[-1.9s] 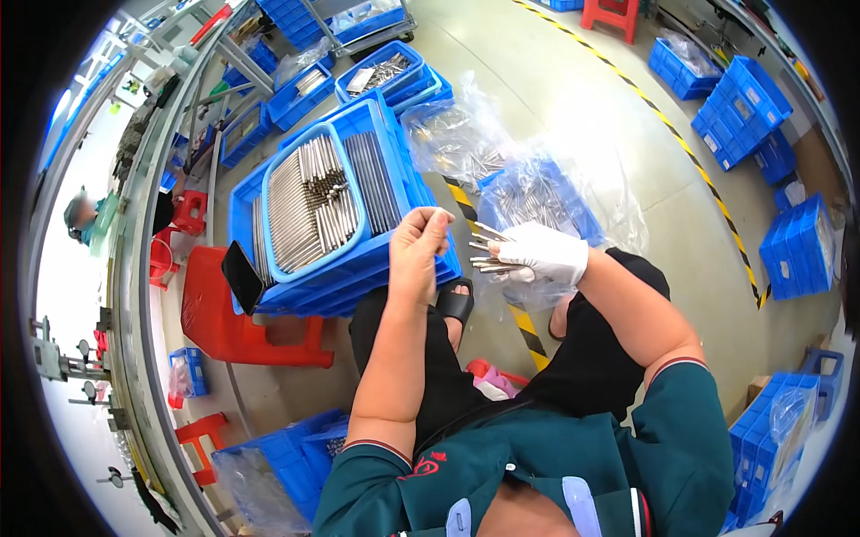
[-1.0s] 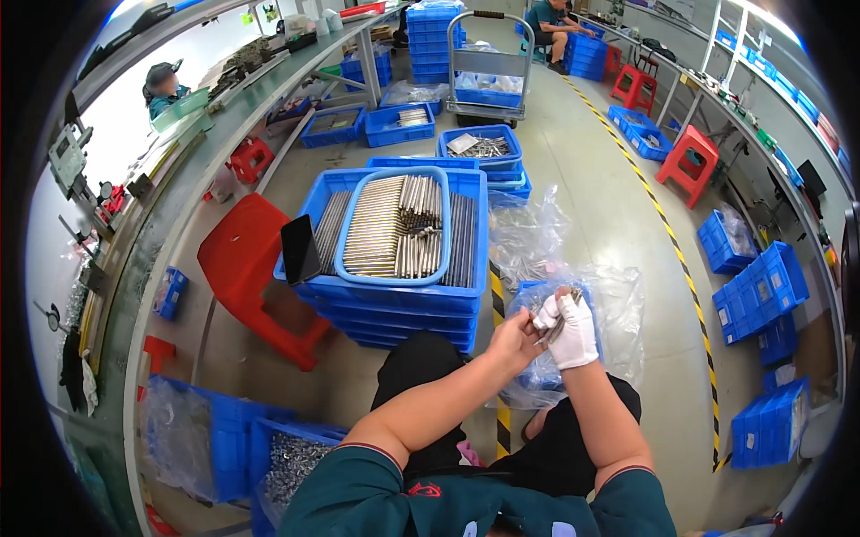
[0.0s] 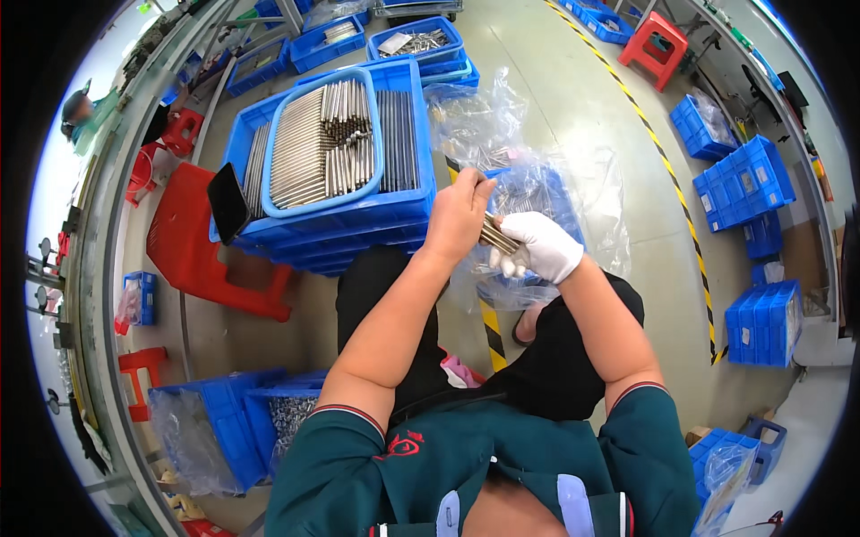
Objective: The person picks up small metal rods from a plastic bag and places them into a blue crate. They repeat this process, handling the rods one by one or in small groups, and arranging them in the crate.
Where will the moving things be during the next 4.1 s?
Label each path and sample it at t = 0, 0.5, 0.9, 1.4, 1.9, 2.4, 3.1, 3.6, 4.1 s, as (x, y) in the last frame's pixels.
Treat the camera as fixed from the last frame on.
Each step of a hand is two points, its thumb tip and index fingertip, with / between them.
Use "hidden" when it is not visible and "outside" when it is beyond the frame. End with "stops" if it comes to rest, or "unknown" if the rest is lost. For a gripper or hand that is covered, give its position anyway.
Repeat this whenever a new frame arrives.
bundle of shiny metal rods: (499, 238) (487, 217) (511, 204) (506, 205) (505, 203) (509, 204) (502, 211) (498, 215) (499, 220)
left hand: (489, 183)/(481, 187) (473, 174)/(470, 182) (463, 177)/(473, 192) (465, 183)/(476, 197) (469, 192)/(472, 205) (478, 199)/(486, 207) (480, 200)/(478, 208) (471, 191)/(474, 204) (476, 205)/(477, 212)
right hand: (499, 216)/(488, 242) (491, 228)/(484, 240) (513, 212)/(505, 224) (508, 214)/(508, 225) (509, 215)/(515, 219) (509, 215)/(514, 215) (502, 222)/(511, 220) (502, 220)/(506, 229) (502, 225)/(507, 234)

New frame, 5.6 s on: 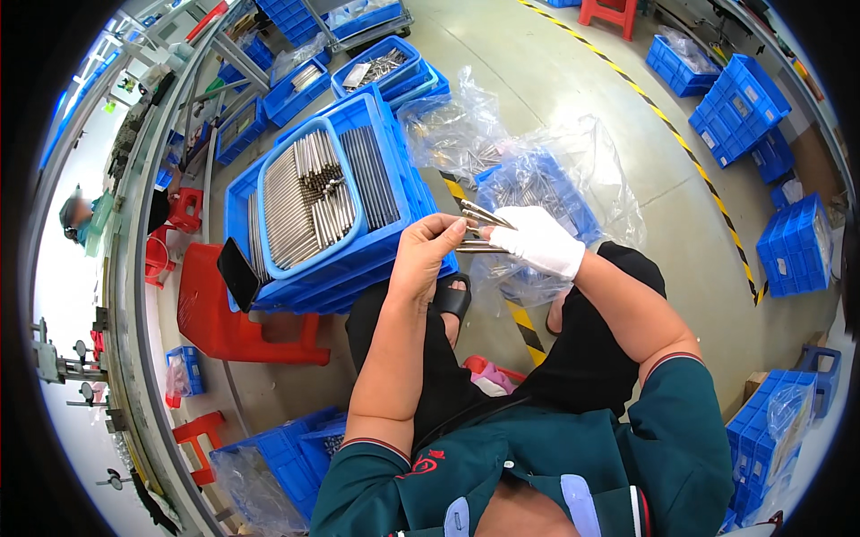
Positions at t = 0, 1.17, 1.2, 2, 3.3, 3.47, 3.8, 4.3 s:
bundle of shiny metal rods: (484, 231) (487, 246) (487, 246) (488, 255) (492, 249) (496, 212) (407, 174) (346, 127)
left hand: (463, 224)/(469, 225) (460, 227)/(463, 227) (461, 228)/(464, 228) (462, 232)/(466, 225) (432, 215)/(435, 217) (437, 215)/(445, 219) (479, 240)/(473, 249) (477, 242)/(471, 244)
right hand: (486, 235)/(493, 240) (484, 247)/(500, 257) (484, 247)/(500, 258) (487, 256)/(503, 268) (493, 245)/(505, 259) (499, 211)/(496, 232) (410, 195)/(420, 191) (351, 138)/(354, 140)

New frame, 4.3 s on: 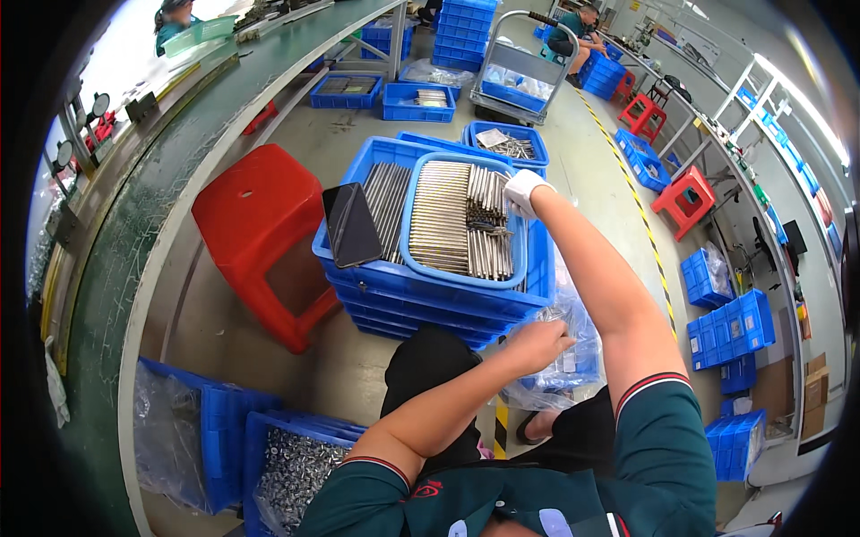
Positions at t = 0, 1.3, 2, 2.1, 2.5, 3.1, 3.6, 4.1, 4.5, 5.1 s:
bundle of shiny metal rods: (507, 187) (483, 185) stops
left hand: (570, 341)/(557, 340) (570, 334)/(560, 331) (571, 335)/(557, 332) (570, 335)/(557, 332) (570, 335)/(556, 333) (570, 335)/(558, 332) (570, 334)/(562, 327) (571, 332)/(564, 322) (570, 331)/(558, 327) (570, 331)/(555, 330)
right hand: (504, 198)/(506, 202) (479, 178)/(490, 172) (488, 208)/(488, 186) (490, 200)/(490, 184) (482, 215)/(487, 191) (494, 195)/(499, 187) (492, 197)/(499, 186) (493, 191)/(498, 189) (493, 184)/(500, 184) (501, 182)/(501, 180)

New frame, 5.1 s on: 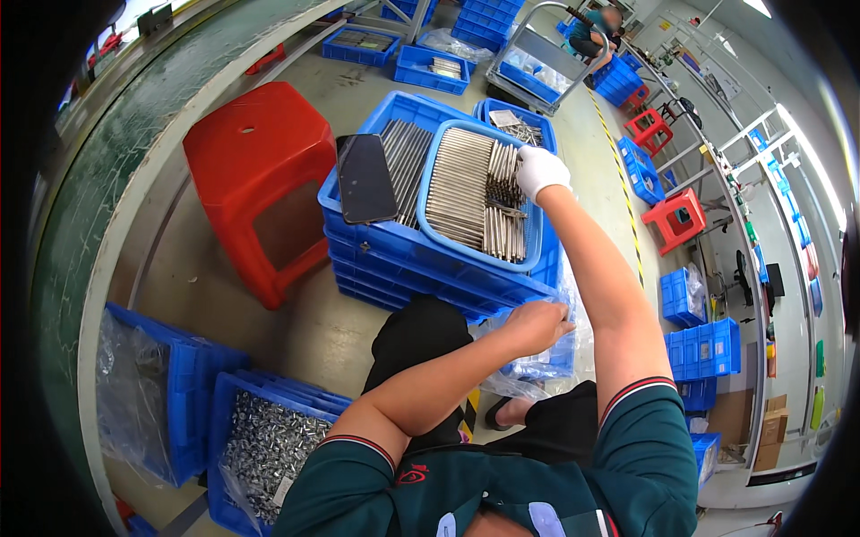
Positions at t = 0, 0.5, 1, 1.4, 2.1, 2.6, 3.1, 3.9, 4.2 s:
right hand: (526, 166)/(524, 164) (534, 198)/(527, 194) (530, 181)/(530, 179) (529, 173)/(526, 170) (526, 169)/(522, 166) (519, 202)/(515, 192) (526, 199)/(520, 200) (519, 202)/(520, 204) (514, 199)/(516, 201)

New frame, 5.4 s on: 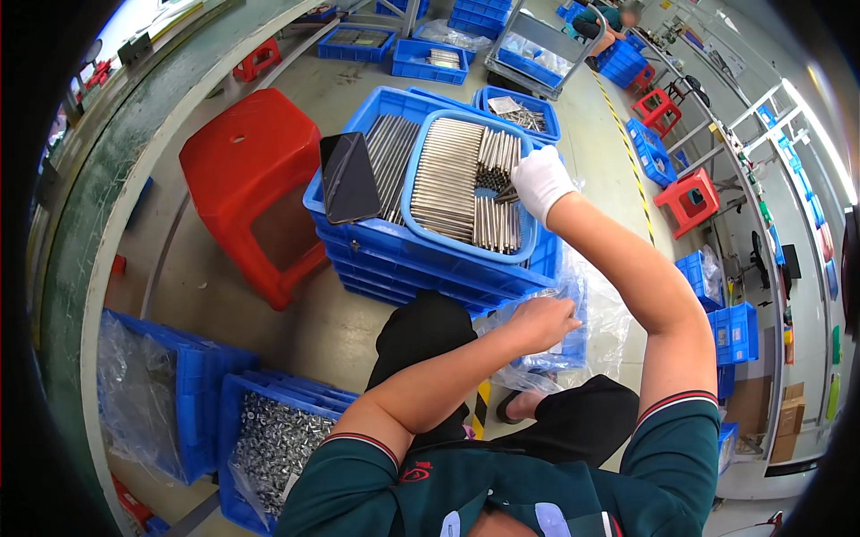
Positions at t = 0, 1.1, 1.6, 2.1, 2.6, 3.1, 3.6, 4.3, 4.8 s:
small bunch of steel rods: (508, 193) (498, 186) (484, 186) (486, 159) (487, 152) (491, 152) (489, 157) (489, 173) (489, 173)
right hand: (528, 180)/(531, 184) (512, 192)/(516, 194) (500, 185)/(498, 185) (498, 165)/(495, 164) (490, 160)/(495, 154) (493, 165)/(494, 150) (491, 155)/(485, 142) (614, 250)/(615, 245) (563, 346)/(561, 346)

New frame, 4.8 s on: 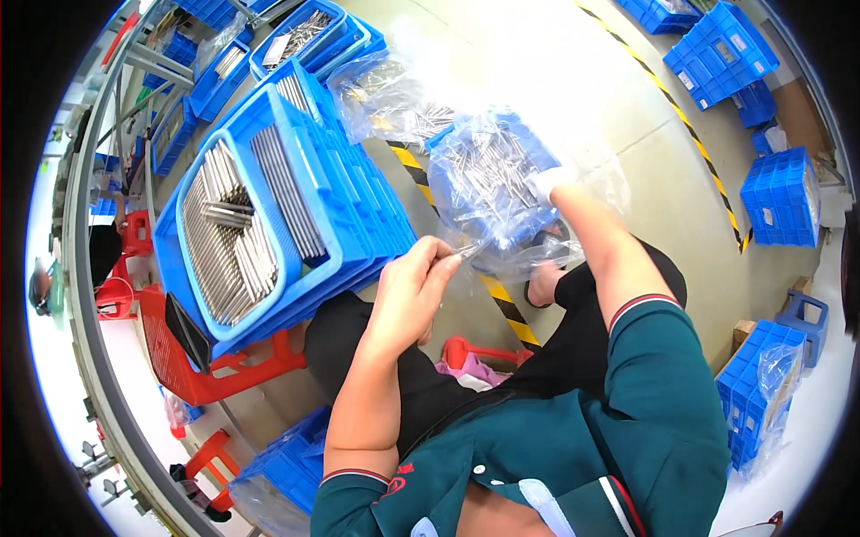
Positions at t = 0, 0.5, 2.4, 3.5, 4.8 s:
left hand: (451, 263)/(448, 264) (453, 272)/(451, 270) (455, 287)/(445, 280) (383, 241)/(404, 245) (409, 233)/(415, 237)
right hand: (542, 190)/(542, 188) (512, 181)/(517, 181) (506, 208)/(507, 205) (446, 244)/(460, 232) (451, 240)/(467, 226)

